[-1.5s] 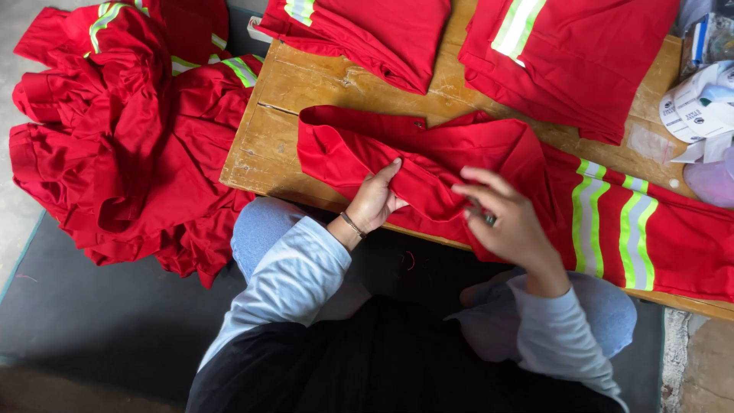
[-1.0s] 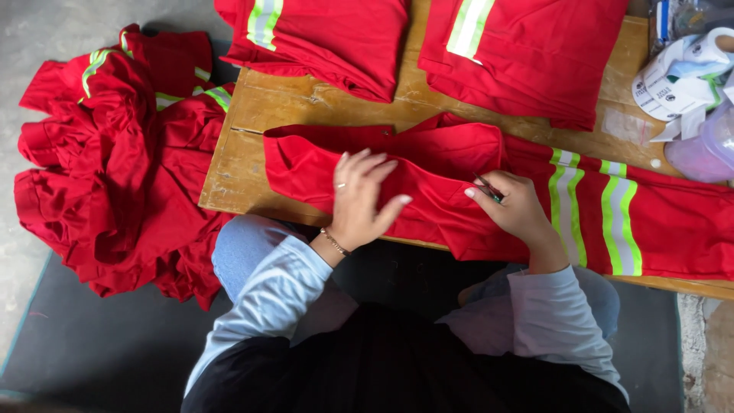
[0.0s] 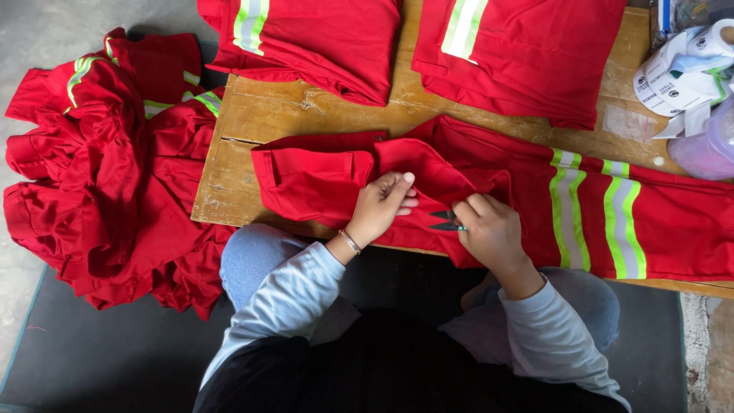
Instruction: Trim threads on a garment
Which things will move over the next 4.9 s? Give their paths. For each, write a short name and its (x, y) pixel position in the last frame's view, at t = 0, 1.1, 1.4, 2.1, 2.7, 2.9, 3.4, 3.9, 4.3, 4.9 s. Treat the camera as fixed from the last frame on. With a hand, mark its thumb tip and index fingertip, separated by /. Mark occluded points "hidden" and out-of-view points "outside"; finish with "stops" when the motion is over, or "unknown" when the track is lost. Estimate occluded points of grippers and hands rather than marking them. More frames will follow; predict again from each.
black and green thread snips: (447, 221) (439, 213) (444, 212) (447, 219) (444, 216) (441, 213) (460, 211) (483, 195) (457, 214) (460, 216)
left hand: (411, 176)/(415, 181) (417, 208)/(433, 188) (421, 197)/(429, 188) (410, 201)/(417, 182) (414, 198)/(419, 178) (415, 200)/(420, 180) (411, 202)/(417, 177) (403, 182)/(404, 186) (400, 181)/(404, 191) (414, 189)/(410, 191)
right hand: (462, 209)/(462, 218) (429, 207)/(433, 204) (430, 206)/(434, 202) (442, 228)/(452, 216) (439, 222)/(448, 213) (440, 221)/(448, 214) (444, 217)/(458, 184) (466, 180)/(474, 152) (432, 212)/(434, 191) (436, 204)/(433, 204)

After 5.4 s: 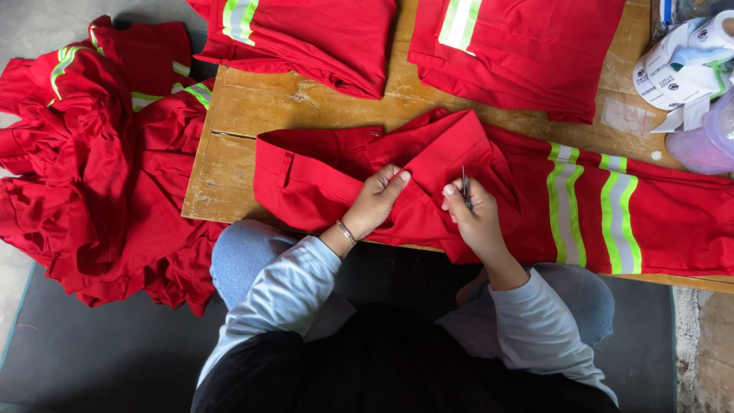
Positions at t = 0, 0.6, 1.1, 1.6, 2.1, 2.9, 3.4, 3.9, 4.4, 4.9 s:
black and green thread snips: (466, 190) (446, 208) (443, 193) (441, 206) (450, 196) (473, 187) (444, 206) (441, 216) (436, 198) (444, 208)
left hand: (404, 174)/(407, 183) (397, 172)/(405, 171) stops
right hand: (449, 187)/(445, 195) (440, 216)/(438, 190) (438, 211)/(428, 196) (434, 215)/(431, 191) (442, 209)/(436, 189) (467, 191)/(465, 170) (434, 210)/(435, 196) (428, 218)/(429, 197) (430, 218)/(423, 204) (437, 214)/(435, 193)

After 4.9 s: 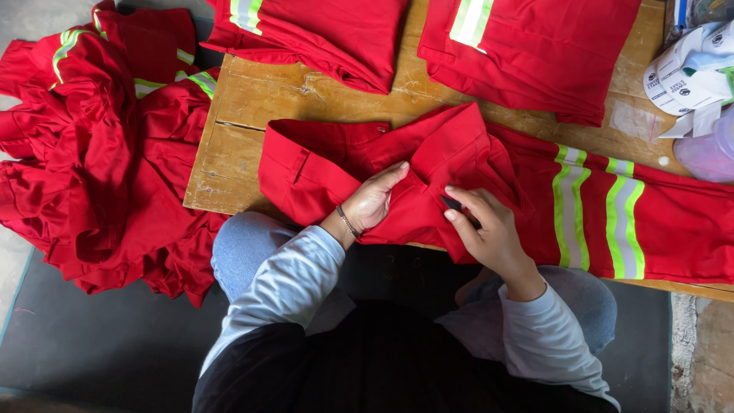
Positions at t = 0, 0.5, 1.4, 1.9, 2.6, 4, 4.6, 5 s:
black and green thread snips: (454, 205) (452, 191) (465, 204) (435, 236) (476, 196) (446, 192) (469, 183) (442, 203)
left hand: (406, 165)/(414, 162) (403, 166)/(412, 163) (405, 177)/(403, 180) (391, 174)/(405, 187) (411, 197)/(407, 174) (418, 207)/(412, 171) (421, 209)/(412, 169) (424, 212)/(416, 170)
right hand: (446, 212)/(445, 190) (442, 209)/(437, 196) (477, 193)/(479, 196) (445, 226)/(451, 231) (460, 201)/(464, 165) (442, 211)/(431, 200) (459, 201)/(450, 185) (432, 214)/(426, 186)

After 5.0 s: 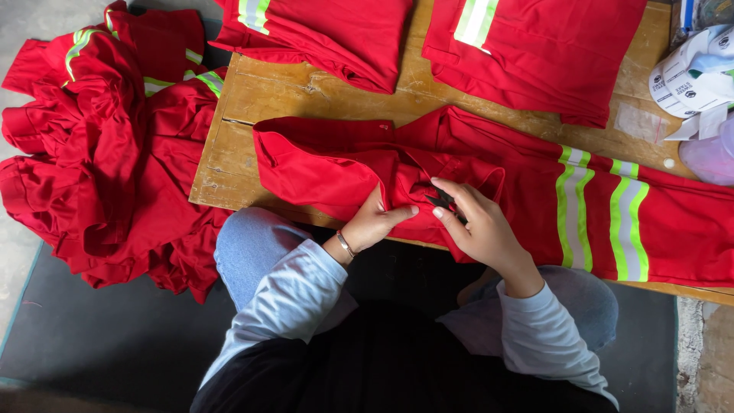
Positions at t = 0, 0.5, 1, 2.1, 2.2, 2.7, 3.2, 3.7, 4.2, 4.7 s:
black and green thread snips: (444, 201) (456, 199) (458, 201) (497, 210) (506, 207) (492, 196) (461, 235) (435, 217) (429, 218) (435, 215)
left hand: (426, 210)/(418, 168) (420, 208)/(407, 167) (414, 209)/(406, 173) (439, 220)/(434, 181) (428, 202)/(423, 199) (402, 232)/(403, 201) (418, 201)/(420, 185) (417, 217)/(420, 195) stops
right hand: (433, 211)/(428, 183) (437, 209)/(438, 170) (435, 204)/(439, 173) (472, 203)/(477, 204) (476, 199)/(474, 190) (471, 201)/(475, 184) (441, 241)/(433, 213) (429, 225)/(431, 206) stops

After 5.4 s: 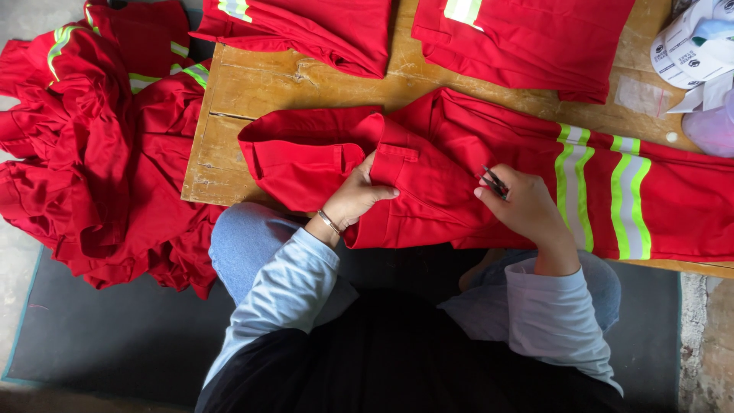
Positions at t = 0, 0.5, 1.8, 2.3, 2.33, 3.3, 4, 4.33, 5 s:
black and green thread snips: (495, 185) (452, 196) (475, 195) (481, 186) (485, 185) (452, 196) (477, 193) (480, 195) (467, 188)
left hand: (405, 197)/(397, 146) (416, 218)/(428, 160) (406, 182)/(411, 159) (413, 201)/(429, 180) (414, 202)/(428, 180) (426, 201)/(430, 195) (409, 187)/(411, 185) (392, 175)/(394, 165) (408, 181)/(415, 180)
right hand: (482, 191)/(490, 188) (420, 209)/(436, 165) (447, 213)/(448, 202) (452, 181)/(458, 164) (454, 181)/(459, 166) (434, 193)/(431, 197) (439, 204)/(442, 197) (443, 196)/(443, 182) (438, 203)/(436, 179)

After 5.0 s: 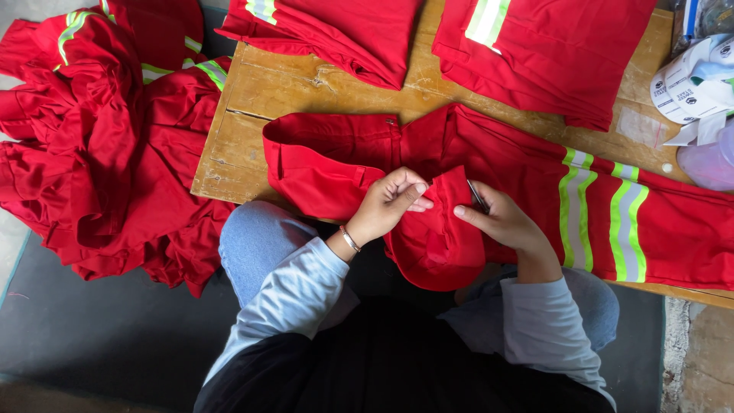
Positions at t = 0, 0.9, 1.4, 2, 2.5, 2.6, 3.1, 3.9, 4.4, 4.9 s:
black and green thread snips: (478, 197) (458, 226) (460, 223) (485, 200) (460, 196) (466, 194) (461, 201) (457, 205) (438, 244) (444, 226)
left hand: (421, 187)/(428, 187) (427, 195)/(431, 195) (431, 197)/(435, 201) (426, 191)/(429, 194) (420, 188)/(425, 189) (423, 189)/(428, 189) (432, 201)/(438, 191) (429, 202)/(429, 200) stops
right hand: (450, 210)/(448, 187) (456, 204)/(454, 227) (457, 201)/(456, 225) (443, 210)/(477, 187) (449, 201)/(447, 214) (450, 198)/(449, 208) (447, 208)/(445, 213) (442, 207)/(442, 209) (431, 255)/(433, 229) (441, 237)/(446, 216)

